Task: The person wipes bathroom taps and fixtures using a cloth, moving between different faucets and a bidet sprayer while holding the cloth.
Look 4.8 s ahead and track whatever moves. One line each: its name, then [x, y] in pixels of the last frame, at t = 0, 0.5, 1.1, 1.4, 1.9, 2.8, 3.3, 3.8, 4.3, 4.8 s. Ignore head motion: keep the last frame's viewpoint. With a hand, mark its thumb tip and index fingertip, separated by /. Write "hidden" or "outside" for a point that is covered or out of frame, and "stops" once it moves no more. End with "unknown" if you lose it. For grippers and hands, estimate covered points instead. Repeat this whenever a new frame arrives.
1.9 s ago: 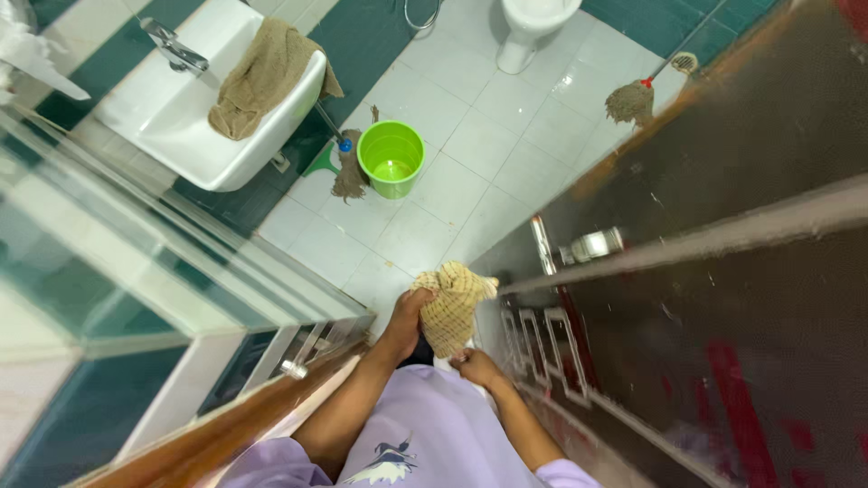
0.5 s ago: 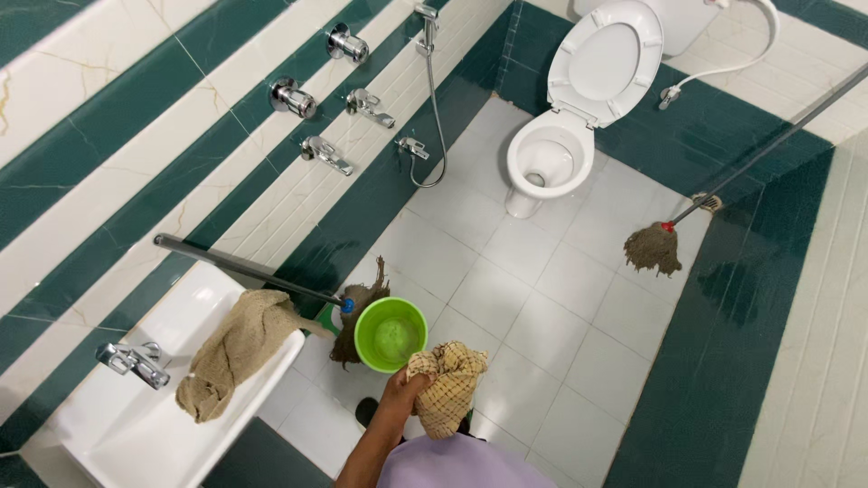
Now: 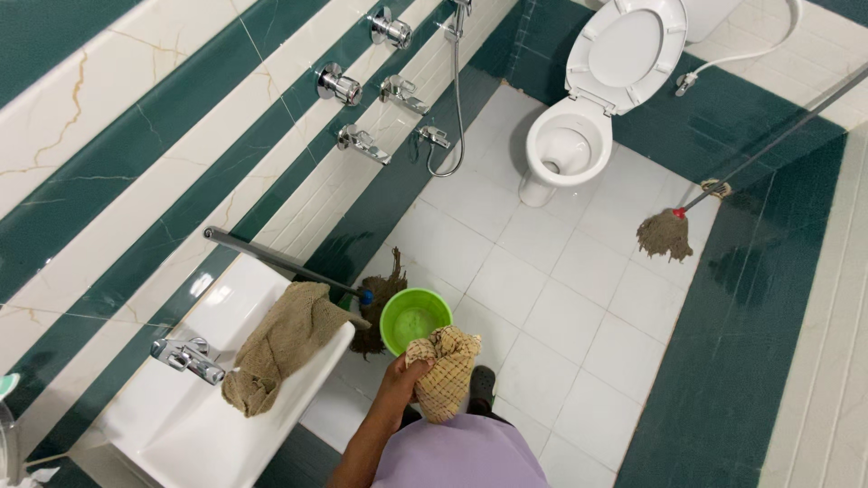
yellow checked cloth: [445, 371] [431, 349] [405, 331] [358, 361] [238, 380] [203, 340] [226, 357] [231, 352] [234, 361] [234, 342]
left hand: [427, 360]/[431, 352] [418, 348]/[419, 331] [385, 365]/[368, 343] [302, 377]/[307, 365] [157, 418]/[170, 405] [204, 349]/[194, 348] [194, 373]/[187, 367] [219, 361]/[221, 350] [215, 377]/[206, 366] [199, 359]/[198, 349]
right hand: [522, 391]/[527, 384] [505, 403]/[515, 395] [437, 295]/[451, 304] [380, 341]/[378, 331] [247, 342]/[246, 324] [219, 341]/[200, 324] [251, 326]/[254, 306] [227, 349]/[227, 328] [253, 353]/[248, 337] [242, 334]/[237, 316]

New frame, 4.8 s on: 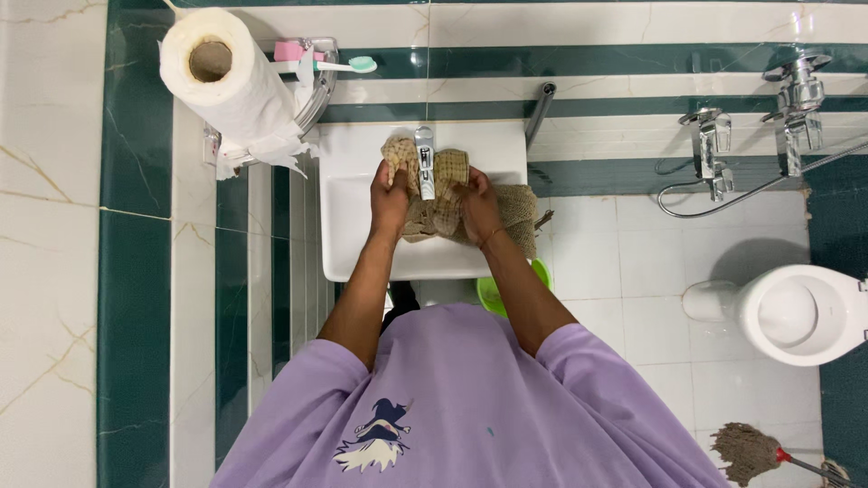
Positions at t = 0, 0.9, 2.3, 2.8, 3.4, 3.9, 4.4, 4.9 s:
yellow checked cloth: [437, 179] [430, 189] [428, 237] [467, 166] [438, 178] [429, 196] [398, 170] [395, 138]
left hand: [404, 166]/[404, 155] [412, 197]/[407, 184] [404, 229]/[399, 223] [412, 234]/[416, 232] [402, 254]/[410, 255] [408, 221]/[438, 231] [392, 157]/[399, 174] [388, 123]/[398, 122]
right hand: [452, 180]/[456, 162] [450, 194]/[451, 174] [445, 234]/[445, 229] [490, 156]/[477, 146] [443, 169]/[436, 169] [450, 186]/[427, 190] [452, 216]/[443, 209] [460, 225]/[452, 219]

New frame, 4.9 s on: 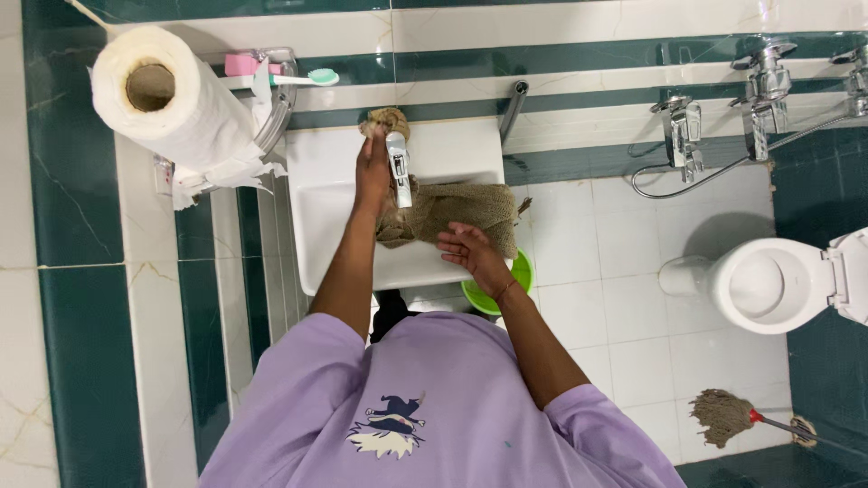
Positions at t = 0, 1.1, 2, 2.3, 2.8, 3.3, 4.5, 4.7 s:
yellow checked cloth: [387, 146] [386, 149] [385, 176] [414, 233] [451, 170] [447, 153] [455, 223] [439, 248]
left hand: [380, 132]/[387, 130] [353, 153]/[375, 136] [357, 166]/[378, 159] [393, 226]/[401, 221] [406, 242]/[408, 229] [405, 251]/[412, 245] [450, 262]/[426, 236] [433, 271]/[428, 251]
right hand: [461, 231]/[450, 224] [465, 233]/[452, 230] [449, 232]/[437, 228] [442, 224]/[427, 229] [474, 149]/[479, 154] [450, 144]/[445, 127] [471, 237]/[469, 208] [457, 245]/[452, 237]

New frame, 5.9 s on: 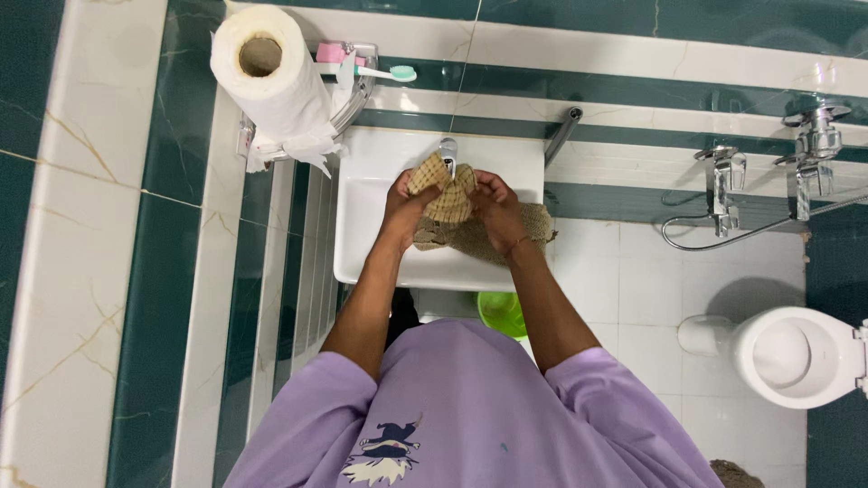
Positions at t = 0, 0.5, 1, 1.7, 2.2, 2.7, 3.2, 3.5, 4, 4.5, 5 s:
yellow checked cloth: [443, 187] [435, 144] [437, 142] [407, 234] [436, 157] [421, 262] [513, 234] [488, 164] [469, 147] [482, 165] [456, 173]
left hand: [438, 183]/[430, 170] [420, 143]/[403, 116] [434, 140]/[422, 125] [396, 215]/[387, 206] [446, 140]/[445, 130] [413, 249]/[418, 237] [425, 263]/[432, 256] [414, 262]/[421, 258] [398, 274]/[403, 268] [386, 273]/[390, 270] [387, 268]/[392, 263]
right hand: [472, 191]/[469, 177] [474, 156]/[473, 129] [443, 142]/[458, 130] [456, 267]/[452, 253] [494, 266]/[490, 262] [468, 283]/[477, 249] [516, 243]/[519, 229] [497, 185]/[509, 155] [476, 167]/[473, 157] [486, 179]/[488, 147] [460, 161]/[454, 161]

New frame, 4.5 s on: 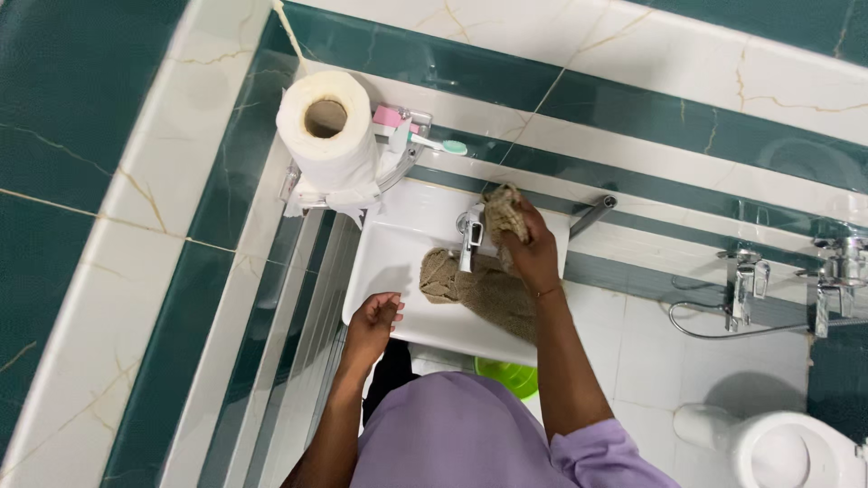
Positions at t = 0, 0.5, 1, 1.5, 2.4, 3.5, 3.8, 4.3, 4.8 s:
yellow checked cloth: [503, 217] [477, 220] [482, 267] [441, 306] [462, 223] [500, 240] [497, 225] [451, 280] [445, 204]
left hand: [394, 300]/[398, 298] [396, 295]/[402, 291] [428, 268]/[429, 265] [410, 269]/[413, 266] [449, 212]/[446, 192] [452, 285]/[457, 274] [448, 294]/[453, 285] [451, 297]/[448, 285] [442, 195]/[442, 173]
right hand: [505, 230]/[512, 202] [483, 209]/[477, 208] [486, 259]/[478, 257] [467, 313]/[468, 305] [484, 218]/[491, 208] [533, 219]/[532, 215] [525, 195]/[520, 194] [470, 279]/[469, 272] [432, 331]/[431, 309]

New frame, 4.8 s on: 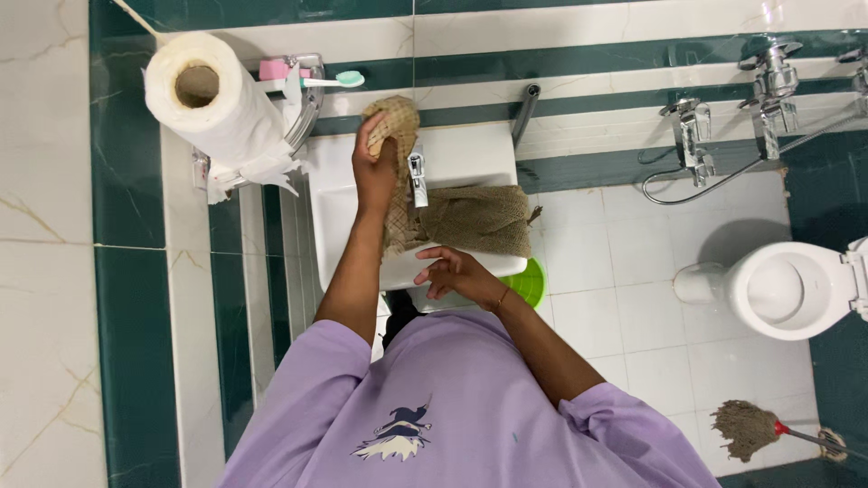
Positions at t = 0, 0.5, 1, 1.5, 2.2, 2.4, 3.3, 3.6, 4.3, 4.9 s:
yellow checked cloth: [395, 146] [398, 148] [389, 175] [448, 225] [454, 122] [468, 138] [478, 177] [467, 214] [453, 193] [454, 205]
left hand: [388, 138]/[380, 116] [387, 143]/[393, 128] [376, 178]/[380, 168] [433, 234]/[424, 222] [424, 237]/[417, 231] [425, 236]/[418, 232] [441, 235]/[441, 230] [431, 226]/[432, 225] [445, 195]/[427, 177] [435, 200]/[431, 199]
right hand: [428, 273]/[420, 255] [449, 253]/[440, 244] [447, 249]/[440, 245] [461, 225]/[449, 205] [457, 126]/[457, 108] [474, 143]/[474, 126] [487, 171]/[468, 167] [481, 206]/[461, 204] [465, 206]/[474, 179] [467, 201]/[471, 200]

